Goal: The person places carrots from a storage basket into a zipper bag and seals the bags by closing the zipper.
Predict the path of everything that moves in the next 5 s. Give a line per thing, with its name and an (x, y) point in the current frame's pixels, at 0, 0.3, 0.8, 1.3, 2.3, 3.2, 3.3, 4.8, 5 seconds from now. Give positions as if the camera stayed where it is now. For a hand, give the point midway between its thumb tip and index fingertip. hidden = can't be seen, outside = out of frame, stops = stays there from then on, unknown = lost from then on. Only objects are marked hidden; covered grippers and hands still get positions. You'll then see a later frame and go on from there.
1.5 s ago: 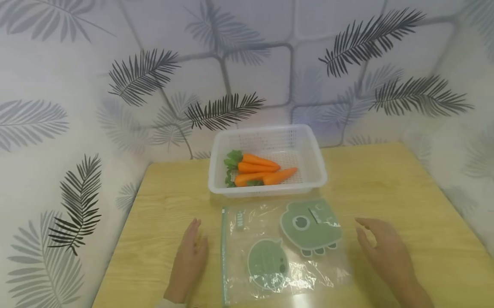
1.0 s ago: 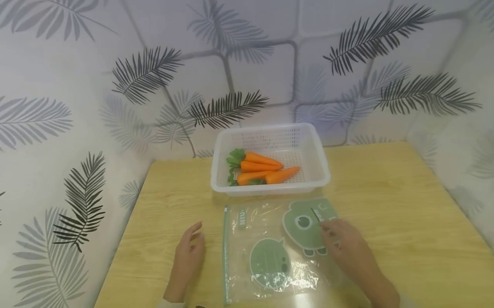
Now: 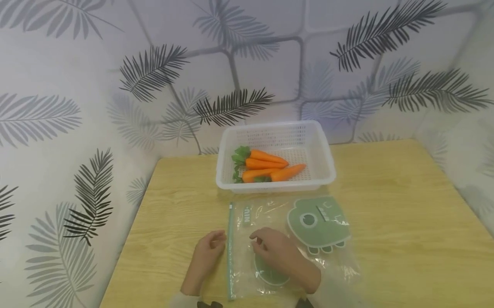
clear zipper bag with green cartoon print: (292, 245) (294, 245) (297, 245) (299, 244) (305, 240) (308, 240) (308, 240) (275, 225) (287, 228)
left hand: (228, 229) (232, 232) (239, 236) (242, 233) (240, 222) (241, 210) (241, 213) (215, 221) (226, 226)
right hand: (252, 234) (246, 235) (243, 239) (243, 236) (254, 236) (261, 242) (266, 238) (323, 231) (336, 233)

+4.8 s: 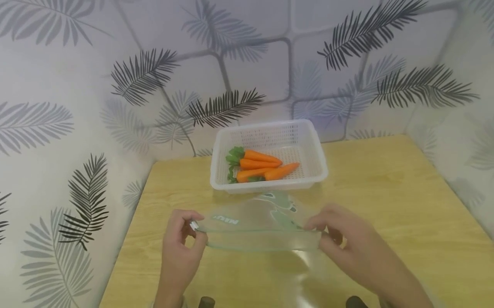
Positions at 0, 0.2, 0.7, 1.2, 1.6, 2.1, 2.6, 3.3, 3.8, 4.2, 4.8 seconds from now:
clear zipper bag with green cartoon print: (264, 222) (275, 224) (316, 224) (331, 232) (343, 229) (346, 228) (341, 222) (352, 217) (357, 212) (356, 203) (365, 201)
left hand: (207, 221) (218, 225) (256, 221) (276, 212) (284, 208) (288, 220) (278, 211) (288, 195) (296, 173) (299, 170) (307, 179)
right hand: (311, 226) (320, 227) (335, 224) (321, 246) (316, 232) (327, 217) (329, 221) (338, 212) (340, 217) (350, 219) (365, 204)

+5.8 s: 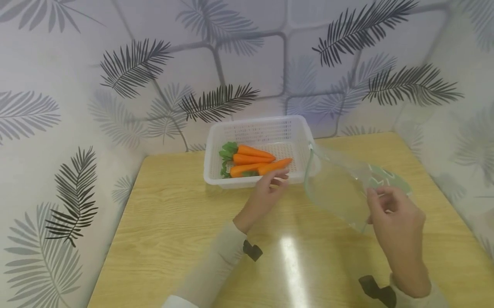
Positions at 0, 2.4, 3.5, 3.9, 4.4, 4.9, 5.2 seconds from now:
orange carrot with green leaves: (242, 170) hidden (257, 165) (282, 174) (310, 170) (322, 166) (321, 166)
right hand: (362, 190) (370, 191) (372, 191) (371, 191) (372, 189) stops

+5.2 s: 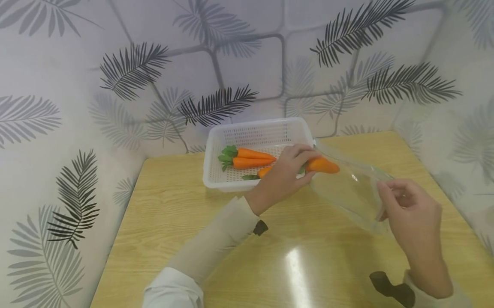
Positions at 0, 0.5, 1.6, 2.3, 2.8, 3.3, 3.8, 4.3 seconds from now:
clear zipper bag with green cartoon print: (357, 188) (359, 187) (359, 184) (366, 181) stops
orange carrot with green leaves: (320, 165) (326, 165) (371, 195) (374, 196) stops
orange carrot with green leaves: (263, 173) (263, 173) (263, 173) (263, 173) (263, 173) (274, 170) stops
left hand: (313, 164) (320, 165) (298, 161) (257, 160) (263, 166) (266, 169) stops
right hand: (371, 185) (371, 184) (375, 184) (389, 180) (397, 182) stops

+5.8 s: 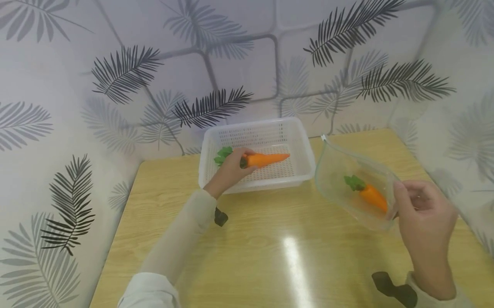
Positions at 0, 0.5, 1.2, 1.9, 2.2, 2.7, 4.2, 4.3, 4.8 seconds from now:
orange carrot with green leaves: (263, 160) (267, 156) (269, 156) (286, 165) (293, 165) (301, 167) (323, 164) stops
left hand: (257, 160) (258, 159) (255, 160) (271, 168) (281, 168) (287, 166) (315, 163) stops
right hand: (385, 185) (385, 185) (384, 186) (380, 185) (378, 186) (377, 186) (372, 187) stops

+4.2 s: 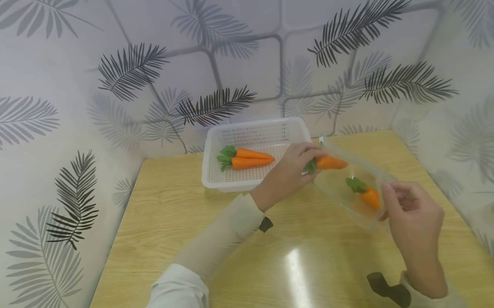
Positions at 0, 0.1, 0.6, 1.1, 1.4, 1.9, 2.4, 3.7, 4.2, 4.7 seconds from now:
clear zipper bag with green cartoon print: (356, 184) (356, 184) (357, 184) (351, 193) stops
orange carrot with green leaves: (326, 163) (327, 162) (330, 162) (345, 201) (345, 197) stops
orange carrot with green leaves: (248, 163) (248, 163) (248, 163) (248, 163) (248, 163) (248, 163) (248, 163) (254, 157) (255, 159) (263, 151)
left hand: (318, 162) (319, 161) (322, 163) (325, 164) (316, 159) (288, 157) (261, 158) (248, 162) (247, 166) (262, 162)

